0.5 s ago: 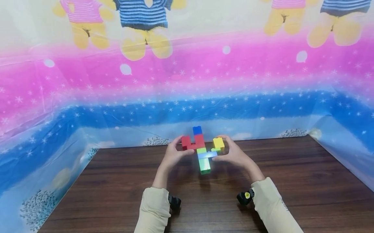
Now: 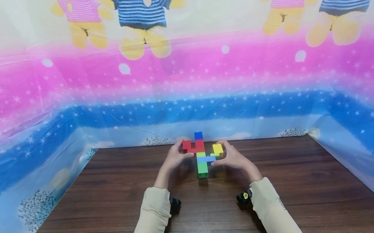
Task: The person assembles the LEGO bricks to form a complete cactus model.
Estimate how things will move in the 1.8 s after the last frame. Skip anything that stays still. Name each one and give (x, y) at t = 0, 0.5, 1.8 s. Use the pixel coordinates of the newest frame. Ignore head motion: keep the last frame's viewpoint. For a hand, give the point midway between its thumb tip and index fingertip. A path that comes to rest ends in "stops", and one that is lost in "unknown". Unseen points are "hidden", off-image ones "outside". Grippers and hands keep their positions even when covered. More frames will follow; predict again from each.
multicolored LEGO cactus model: (201, 154) (202, 159) (203, 169)
left hand: (187, 145) (186, 150) (187, 159)
right hand: (209, 151) (211, 156) (211, 163)

